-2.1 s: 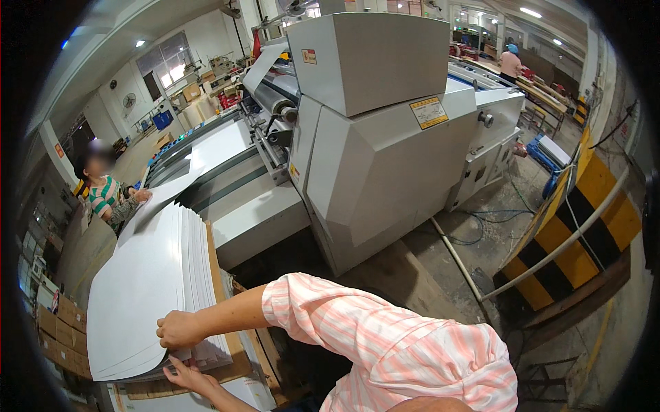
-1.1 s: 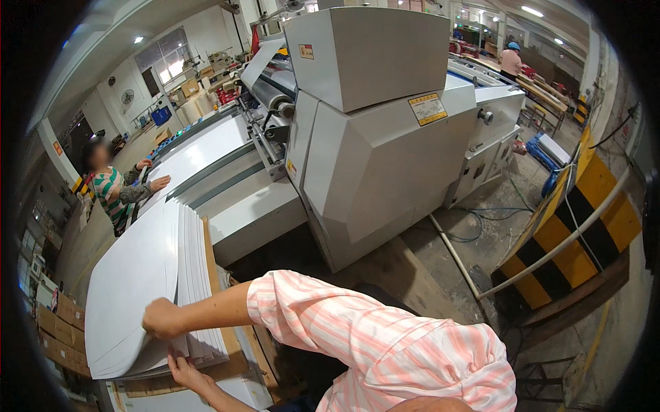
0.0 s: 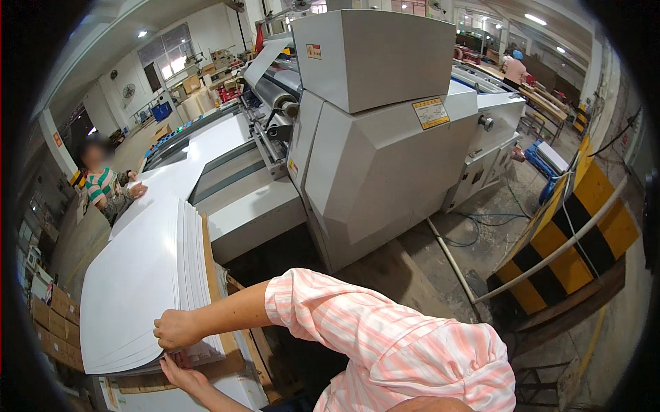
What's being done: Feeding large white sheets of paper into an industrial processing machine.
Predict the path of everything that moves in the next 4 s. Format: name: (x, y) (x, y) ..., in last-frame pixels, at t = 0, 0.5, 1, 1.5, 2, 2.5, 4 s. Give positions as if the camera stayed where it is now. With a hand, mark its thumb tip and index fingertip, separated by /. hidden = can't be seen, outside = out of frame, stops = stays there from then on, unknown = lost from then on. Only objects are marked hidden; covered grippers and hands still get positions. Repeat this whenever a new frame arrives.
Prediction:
right hand: (174, 345)/(172, 338) (153, 341)/(154, 333) (171, 348)/(170, 341) (177, 339)/(178, 333) (177, 337)/(177, 331) (177, 346)/(177, 338) (171, 348)/(168, 341)

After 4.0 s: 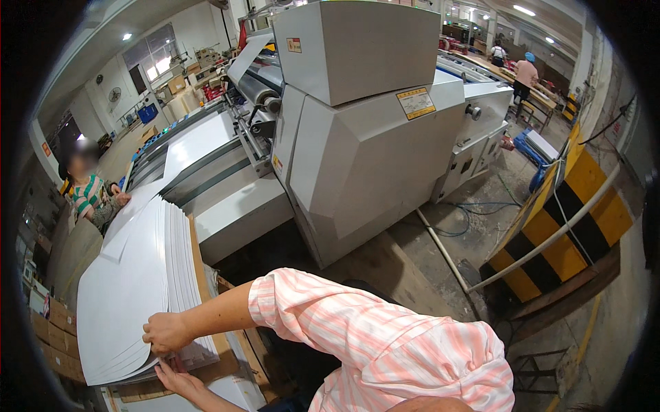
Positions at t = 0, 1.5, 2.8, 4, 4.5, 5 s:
right hand: (165, 353)/(162, 346) (172, 360)/(167, 350) (167, 346)/(167, 340) (164, 351)/(159, 340) (126, 337)/(131, 333) (172, 355)/(167, 351)

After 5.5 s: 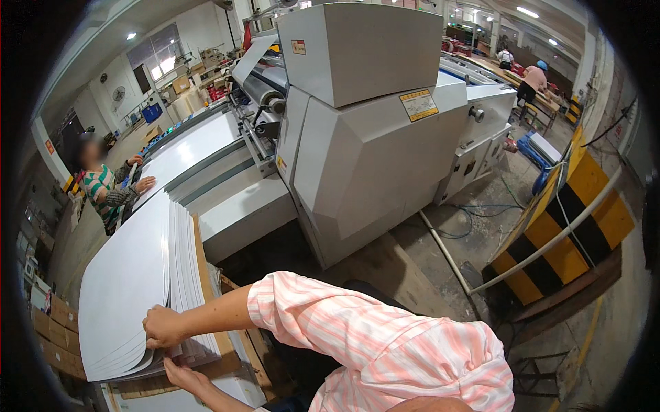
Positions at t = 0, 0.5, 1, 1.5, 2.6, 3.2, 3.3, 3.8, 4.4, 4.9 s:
left hand: (161, 356)/(166, 349) (163, 356)/(166, 351) (168, 355)/(169, 352) (158, 360)/(152, 354) (164, 356)/(163, 354) (166, 358)/(163, 354) (162, 359)/(156, 353) (162, 362)/(151, 358) (163, 359)/(163, 355) (164, 361)/(155, 356)
right hand: (150, 349)/(156, 339) (138, 337)/(141, 334) (164, 348)/(164, 343) (161, 351)/(158, 345) (165, 349)/(164, 346) (170, 349)/(166, 347) (170, 356)/(164, 351) (155, 351)/(151, 344) (166, 350)/(162, 344) (165, 349)/(163, 340)

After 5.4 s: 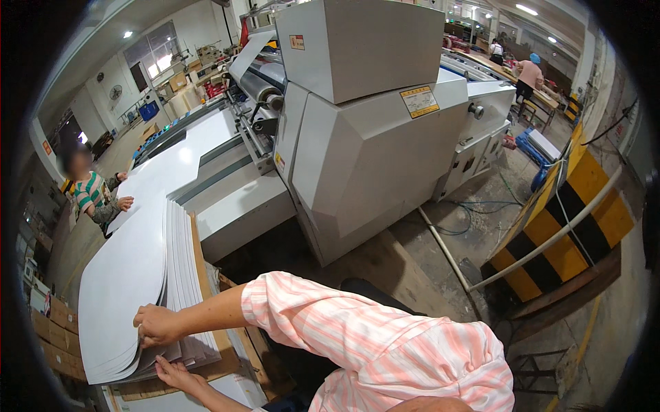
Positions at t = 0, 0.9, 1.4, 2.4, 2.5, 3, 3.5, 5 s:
bunch of large white paper sheets: (127, 291) (131, 290) (131, 290) (129, 292) (131, 289) (126, 285) (128, 296) (137, 282)
left hand: (156, 358)/(155, 360) (160, 361)/(161, 354) (160, 359)/(158, 352) (167, 358)/(167, 353) (167, 356)/(167, 351) (159, 356)/(162, 350) (160, 358)/(163, 353) (152, 353)/(154, 351)
right hand: (147, 348)/(147, 340) (171, 350)/(167, 344) (161, 349)/(163, 340) (166, 348)/(167, 343) (169, 348)/(169, 342) (132, 331)/(137, 328) (195, 368)/(189, 363) (286, 347)/(282, 338)

